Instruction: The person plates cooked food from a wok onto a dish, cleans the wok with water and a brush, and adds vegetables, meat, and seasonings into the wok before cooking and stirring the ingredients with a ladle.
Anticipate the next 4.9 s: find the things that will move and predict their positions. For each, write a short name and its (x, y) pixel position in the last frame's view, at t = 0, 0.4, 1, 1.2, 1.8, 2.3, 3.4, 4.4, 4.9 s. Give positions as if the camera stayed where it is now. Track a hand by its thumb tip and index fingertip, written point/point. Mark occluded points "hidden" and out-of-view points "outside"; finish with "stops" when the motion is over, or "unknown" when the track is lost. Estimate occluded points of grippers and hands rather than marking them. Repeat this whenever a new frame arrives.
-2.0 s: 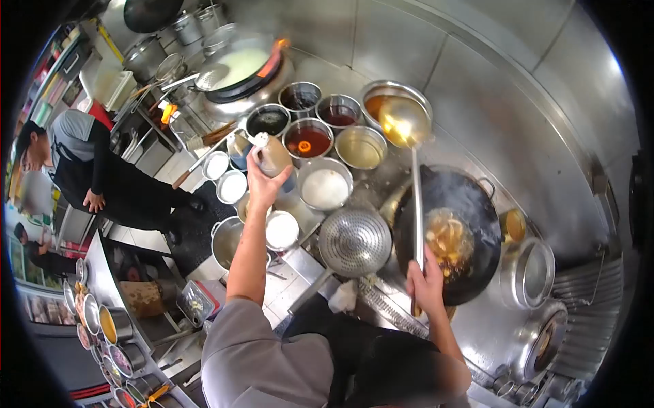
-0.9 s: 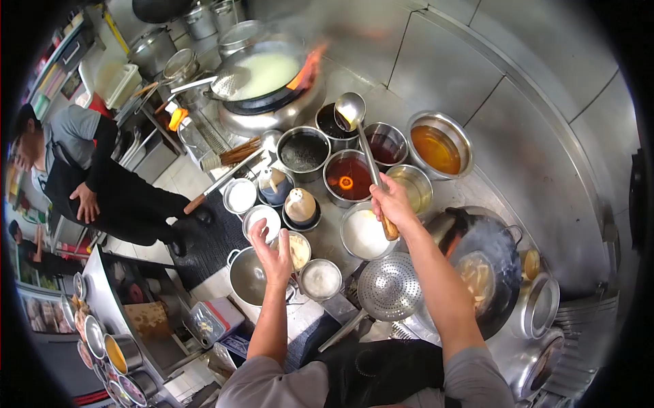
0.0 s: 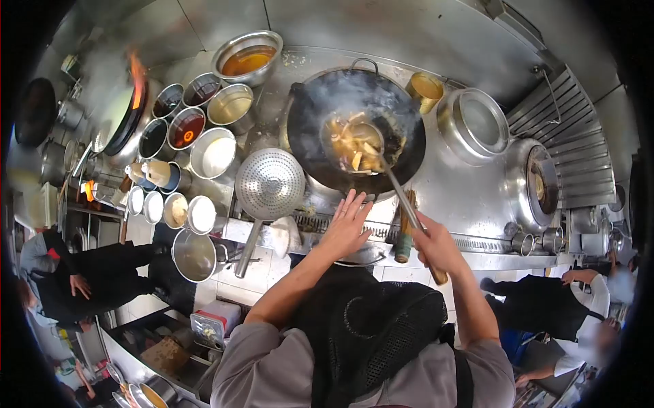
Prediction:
long steel ladle with wooden handle: (393, 184) (392, 191) (397, 179) (177, 208) (146, 344) (136, 327) (119, 293) (122, 287) (125, 287)
small metal seasoning spoon: hidden hidden hidden hidden (165, 218) (168, 215) (185, 203) (218, 208) (204, 205)
left hand: (368, 228)/(369, 201) (331, 253)/(324, 232) (346, 246)/(337, 213) (189, 219)/(190, 225) (129, 351)/(141, 358) (122, 330)/(132, 337) (105, 293)/(114, 301) (103, 291)/(116, 300) (107, 289)/(119, 298)
right hand: (414, 227)/(415, 210) (403, 230)/(405, 209) (424, 246)/(412, 225) (218, 319)/(214, 175) (162, 213)/(165, 209) (168, 210)/(172, 207) (189, 189)/(192, 189) (222, 199)/(222, 200) (217, 194)/(215, 195)

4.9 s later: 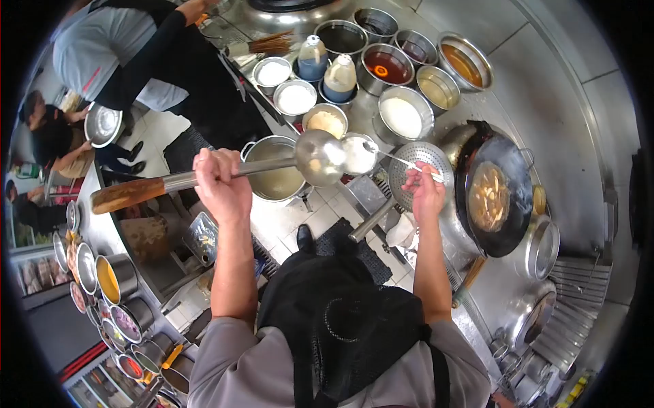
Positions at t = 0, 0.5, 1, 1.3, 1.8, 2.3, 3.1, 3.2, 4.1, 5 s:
long steel ladle with wooden handle: (243, 169) (193, 193) (172, 182) (180, 155) (169, 153) (429, 305) (503, 240) (506, 239) (496, 222) (512, 235)
small metal seasoning spoon: (396, 158) (313, 97) (315, 105) (336, 104) (310, 104) hidden hidden hidden hidden hidden
small steel bowl: hidden hidden hidden hidden hidden hidden outside outside outside (265, 371)
chopped vegetables: hidden hidden hidden hidden hidden hidden outside outside outside (246, 357)
left hand: (201, 149)/(212, 175) (147, 190)/(161, 207) (137, 177)/(150, 194) (145, 147)/(156, 166) (146, 136)/(157, 151) (425, 211)/(409, 214) (310, 307)/(301, 300) (282, 325)/(274, 320) outside (257, 384)/(246, 378)
right hand: (425, 166)/(415, 161) (321, 91)/(319, 93) (333, 98)/(327, 100) (354, 99)/(348, 98) (314, 102)/(320, 96) (485, 377)/(409, 377) (503, 269)/(510, 256) (505, 264)/(512, 249) (508, 239)/(505, 229) (504, 271)/(509, 258)

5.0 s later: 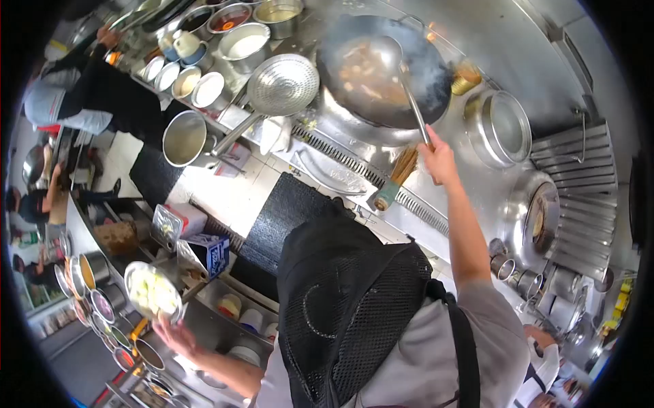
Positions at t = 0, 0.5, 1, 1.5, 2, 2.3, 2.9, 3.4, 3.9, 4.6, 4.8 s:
long steel ladle with wooden handle: (410, 97) (431, 120) (450, 115) (402, 89) hidden hidden hidden hidden hidden (459, 148) (480, 188)
small steel bowl: (152, 293) (358, 52) (407, 47) (154, 253) outside outside outside outside hidden hidden hidden
small steel bowl: (211, 379) (211, 379) (211, 379) (211, 379) (211, 379) (211, 379) (209, 378) outside outside hidden hidden
chopped vegetables: (153, 291) (337, 57) (381, 87) (381, 87) hidden hidden hidden hidden hidden (398, 131) (400, 111)
left hand: (162, 319)/(156, 314) (332, 63)/(325, 60) (386, 63)/(386, 58) (163, 264)/(170, 265) outside outside (217, 378)/(224, 375) outside outside (237, 263)/(233, 254) (340, 196)/(341, 173)
right hand: (424, 145)/(426, 128) (453, 178)/(452, 150) (474, 184)/(476, 158) (424, 126)/(420, 109) (320, 156)/(307, 137) (263, 192)/(250, 178) (253, 202)/(242, 190) (261, 195)/(249, 185) (294, 175)/(285, 163) (482, 210)/(485, 182) (502, 230)/(505, 204)

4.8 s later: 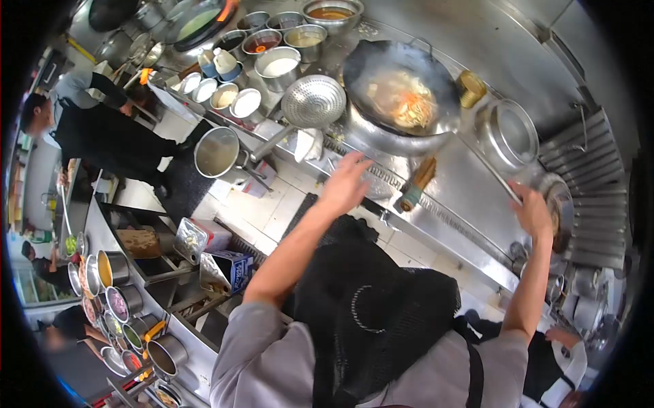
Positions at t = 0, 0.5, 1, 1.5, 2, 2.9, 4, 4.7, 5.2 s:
long steel ladle with wooden handle: (485, 165) (446, 105) (424, 127) (457, 137) (415, 104) (480, 119) (528, 139) (522, 147) (524, 142)
chopped vegetables: (409, 105) (412, 74) (415, 87) (395, 80) (387, 78) (398, 98) stops
left hand: (366, 180)/(366, 160) (394, 150)/(400, 123) (390, 141)/(396, 123) (384, 142)/(395, 121) (385, 146)/(397, 121) (387, 146)/(395, 121) stops
right hand: (512, 199)/(509, 175) (449, 135)/(452, 126) (455, 162)/(452, 143) (491, 184)/(490, 161) (426, 145)/(431, 133) (476, 146)/(482, 139) (528, 142)/(528, 148) (523, 149)/(522, 151) (516, 151)/(525, 148)

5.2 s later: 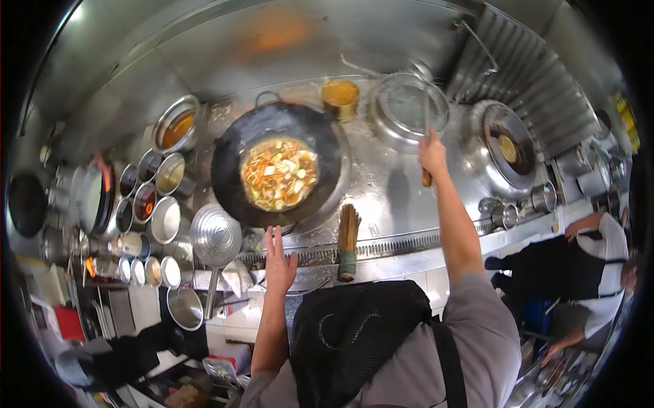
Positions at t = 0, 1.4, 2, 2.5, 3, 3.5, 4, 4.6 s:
long steel ladle with wooden handle: (425, 117) (427, 132) (409, 111) (408, 227) (372, 196) (269, 184) (254, 187) (207, 216)
left hand: (293, 252)/(277, 225) (295, 248)/(279, 222) (296, 252)/(278, 225) (271, 246)/(259, 225) (186, 217)/(176, 208) (188, 218)/(177, 209) (188, 218)/(178, 210) (184, 214)/(178, 210)
right hand: (422, 135)/(431, 122) (432, 136)/(432, 141) (404, 149)/(408, 139) (405, 268)/(416, 256) (361, 268)/(370, 263) (280, 243)/(286, 231) (263, 243)/(271, 232) (221, 251)/(226, 249)

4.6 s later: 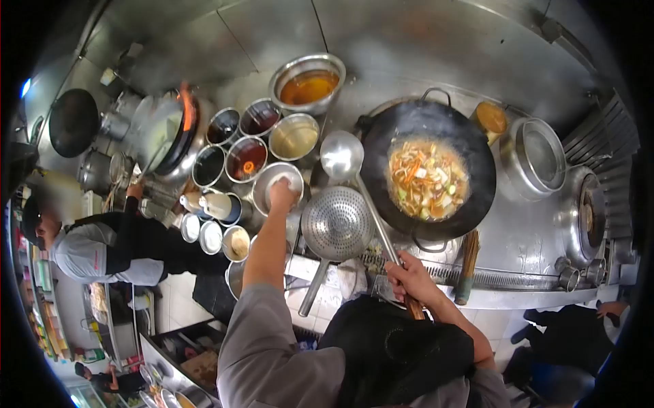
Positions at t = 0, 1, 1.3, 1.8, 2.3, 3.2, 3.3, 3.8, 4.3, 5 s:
long steel ladle with wooden handle: (373, 214) (367, 236) (366, 226) (374, 209) (375, 217) (354, 250) (353, 244) (408, 246) (429, 239) (450, 233)
left hand: (296, 187)/(288, 179) (291, 182)/(283, 168) (297, 193)/(283, 177) (293, 192)/(283, 176) (290, 187)/(284, 178) (290, 157)/(287, 157) (272, 160)/(270, 160) (284, 188)/(282, 189) (281, 186)/(282, 184) (290, 234)/(285, 229)
right hand: (388, 262)/(386, 258) (385, 272)/(378, 269) (383, 263)/(375, 259) (394, 246)/(386, 242) (390, 253)/(385, 249) (371, 270)/(374, 277) (378, 266)/(364, 267) (432, 275)/(418, 272) unknown

